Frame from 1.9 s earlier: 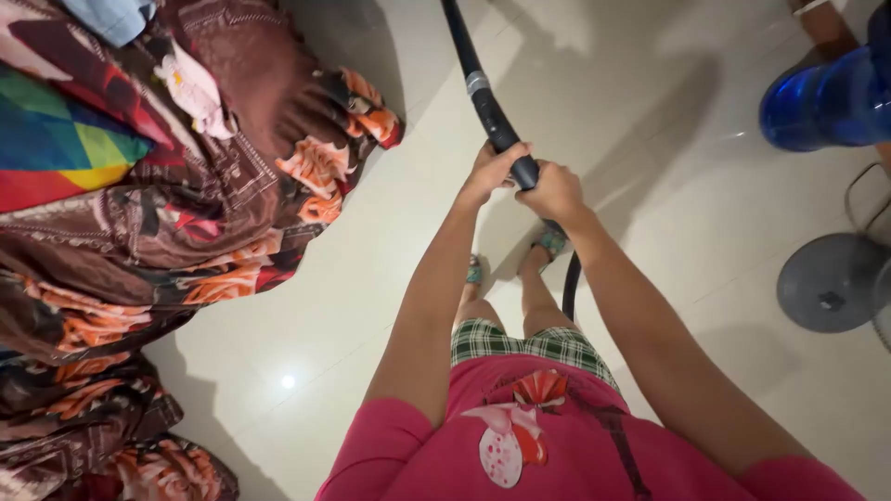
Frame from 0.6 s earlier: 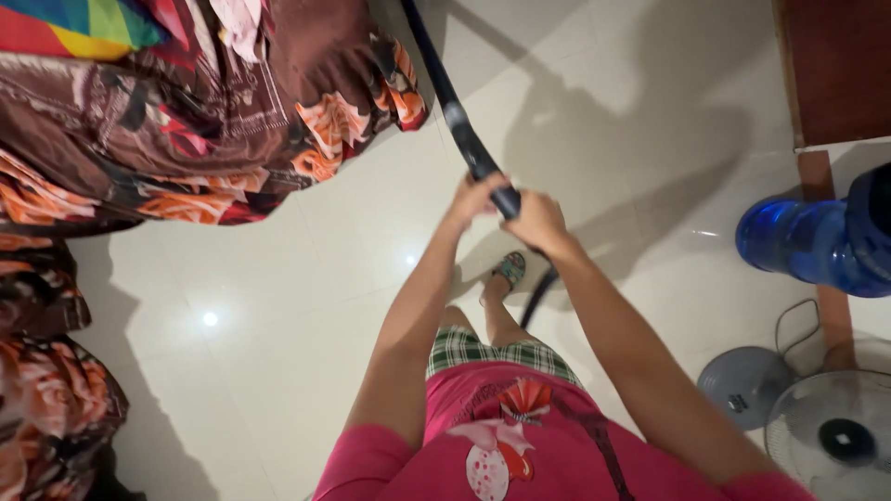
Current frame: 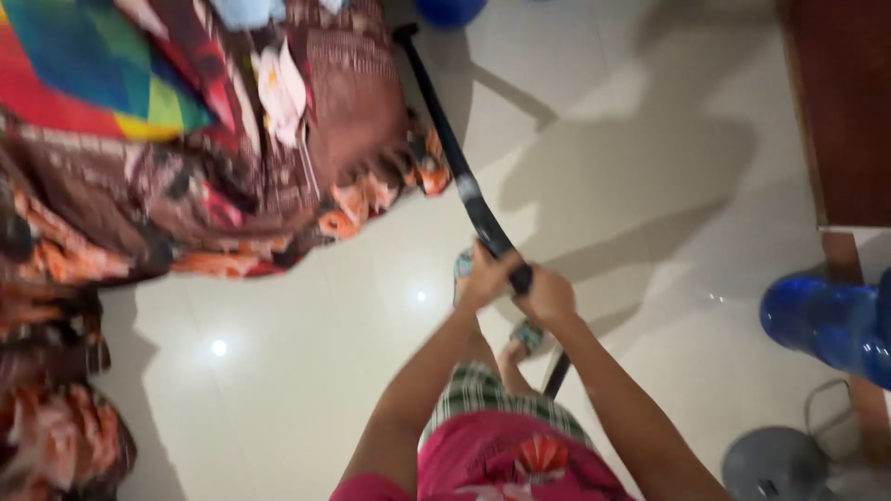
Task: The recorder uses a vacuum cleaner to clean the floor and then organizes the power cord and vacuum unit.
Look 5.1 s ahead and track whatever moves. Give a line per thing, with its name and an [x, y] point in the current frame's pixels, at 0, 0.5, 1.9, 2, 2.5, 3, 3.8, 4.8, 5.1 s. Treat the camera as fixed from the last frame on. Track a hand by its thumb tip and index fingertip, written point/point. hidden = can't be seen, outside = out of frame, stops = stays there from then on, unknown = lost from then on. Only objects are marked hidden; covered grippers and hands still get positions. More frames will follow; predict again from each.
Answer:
black vacuum wand with hose: [458, 164] [434, 154] [496, 351] [496, 348] [501, 375] [499, 383] [460, 430] [411, 425] [373, 400]
left hand: [518, 254]/[495, 239] [489, 253]/[464, 227] [548, 420]/[532, 411] [542, 406]/[520, 394] [551, 460]/[543, 449] [521, 493]/[505, 447] outside/[450, 478] [403, 468]/[404, 435] [371, 453]/[371, 418]
right hand: [516, 295]/[525, 279] [483, 287]/[492, 268] [545, 476]/[556, 456] [543, 475]/[554, 454] outside/[554, 494] outside outside outside/[365, 499] outside/[334, 494]

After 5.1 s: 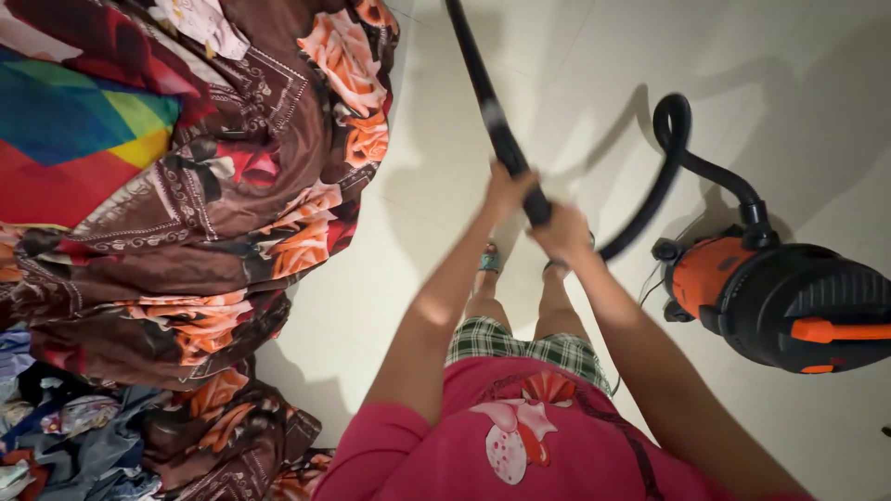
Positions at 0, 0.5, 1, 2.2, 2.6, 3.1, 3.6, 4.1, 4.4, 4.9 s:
black vacuum wand with hose: [490, 109] [475, 129] [472, 185] [478, 128] [540, 247] [579, 283] [541, 260] [618, 347] [532, 319] [542, 390]
left hand: [536, 167]/[510, 155] [526, 201]/[505, 197] [535, 264]/[503, 252] [546, 188]/[508, 177] [634, 330]/[598, 306] [699, 379]/[681, 367] [613, 285]/[597, 281] [732, 382]/[711, 376] [586, 313]/[576, 314] [633, 400]/[630, 394]
right hand: [528, 230]/[540, 213] [520, 264]/[536, 249] [534, 337]/[550, 318] [538, 245]/[552, 229] [633, 372]/[642, 344] [719, 424]/[718, 390] [651, 353]/[650, 325] [781, 436]/[780, 411] [649, 369]/[641, 347] [690, 424]/[679, 397]

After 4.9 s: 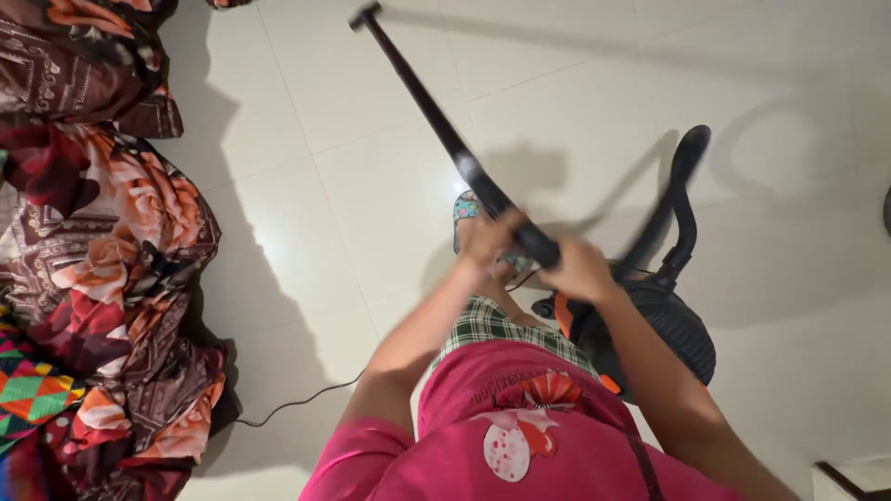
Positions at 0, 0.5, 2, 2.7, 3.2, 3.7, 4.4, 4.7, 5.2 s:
black vacuum wand with hose: [455, 146] [434, 211] [421, 205] [540, 264] [610, 174] [634, 201] [684, 235] [666, 266] [583, 313]
orange and black vacuum canister: [647, 338] [647, 338] [647, 338] [647, 338] [647, 338] [647, 338] [624, 340] [607, 366] [581, 430]
left hand: [522, 210]/[520, 212] [517, 291]/[505, 286] [475, 279]/[428, 237] [558, 364]/[522, 297] [589, 243]/[578, 204] [606, 283]/[592, 263] [654, 308]/[641, 286] [635, 335]/[625, 313] [552, 369]/[546, 349]
right hand: [541, 273]/[550, 252] [545, 354]/[548, 320] [469, 350]/[496, 340] [519, 428]/[549, 423] [528, 271]/[545, 286] [593, 300]/[593, 299] [614, 332]/[632, 325] [582, 362]/[592, 354] [525, 440]/[527, 432]

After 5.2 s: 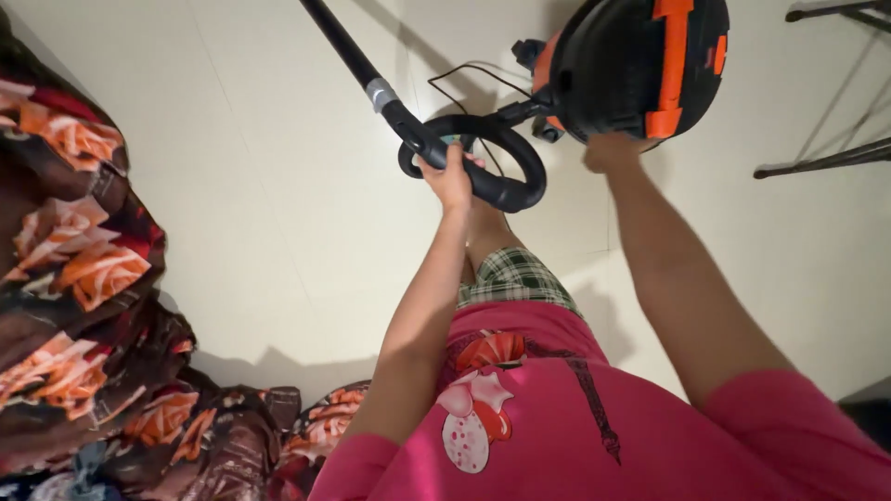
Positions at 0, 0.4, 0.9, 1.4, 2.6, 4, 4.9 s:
black vacuum wand with hose: [380, 95] [443, 175] [489, 102] [565, 94] [601, 89] outside outside
orange and black vacuum canister: [629, 67] [880, 83] stops
left hand: [454, 142]/[435, 142] [524, 222]/[509, 221] [568, 135]/[488, 124] [619, 122]/[564, 100] [742, 184]/[640, 134] outside [796, 75]/[773, 46]
right hand: [597, 162]/[595, 153] [545, 288]/[544, 240] [561, 192]/[584, 163] [639, 199]/[661, 162] [712, 254]/[725, 227] [857, 108]/[870, 73] [741, 125]/[750, 91]

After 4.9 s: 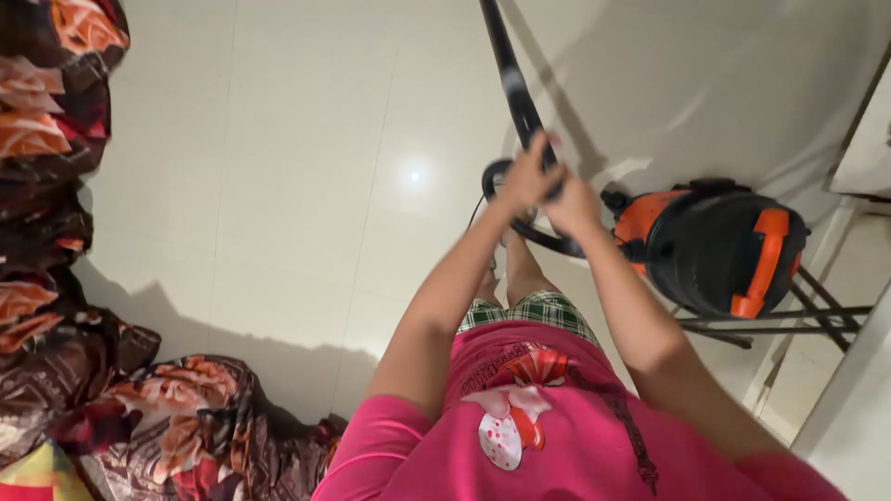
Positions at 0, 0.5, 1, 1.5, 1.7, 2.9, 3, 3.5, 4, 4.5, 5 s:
black vacuum wand with hose: [511, 79] [495, 224] [469, 220] [399, 208] [424, 260] [215, 240] [212, 248] [171, 251] [195, 249] [110, 259] [76, 301]
left hand: [565, 166]/[554, 138] [567, 356]/[559, 325] [551, 312]/[535, 289] [471, 248]/[457, 234] [506, 320]/[490, 300] [289, 261]/[279, 253] [288, 270]/[275, 262] [244, 269]/[233, 262] [249, 289]/[250, 263] [159, 257]/[157, 255] [121, 284]/[115, 286]
right hand: [534, 195]/[552, 175] [553, 366]/[568, 343] [546, 335]/[554, 302] [472, 281]/[479, 258] [513, 338]/[517, 313] [303, 296]/[306, 274] [306, 307]/[308, 281] [274, 294]/[273, 266] [316, 284]/[315, 260] [223, 269]/[227, 250] [180, 297]/[178, 276]

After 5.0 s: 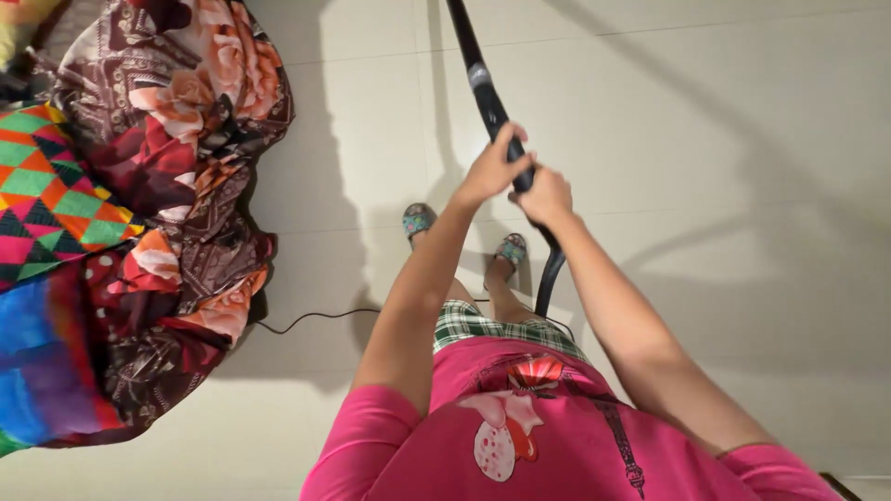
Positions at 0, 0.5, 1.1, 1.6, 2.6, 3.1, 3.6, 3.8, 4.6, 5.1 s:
black vacuum wand with hose: [479, 77] [413, 119] [349, 128] [315, 70] [372, 226] [363, 249] [306, 272] [349, 299] [332, 349] [300, 397]
left hand: [535, 155]/[523, 138] [481, 239]/[473, 217] [406, 247]/[404, 224] [381, 146]/[373, 132] [441, 352]/[453, 317] [447, 325]/[440, 302] [379, 305]/[374, 293] [430, 350]/[423, 333] [422, 416]/[413, 393] [383, 460]/[378, 429]
right hand: [510, 197]/[526, 179] [473, 272]/[489, 255] [419, 279]/[434, 262] [387, 190]/[400, 174] [467, 349]/[480, 332] [452, 350]/[459, 327] [391, 342]/[398, 321] [435, 385]/[440, 360] [426, 434]/[434, 412] [403, 467]/[406, 441]

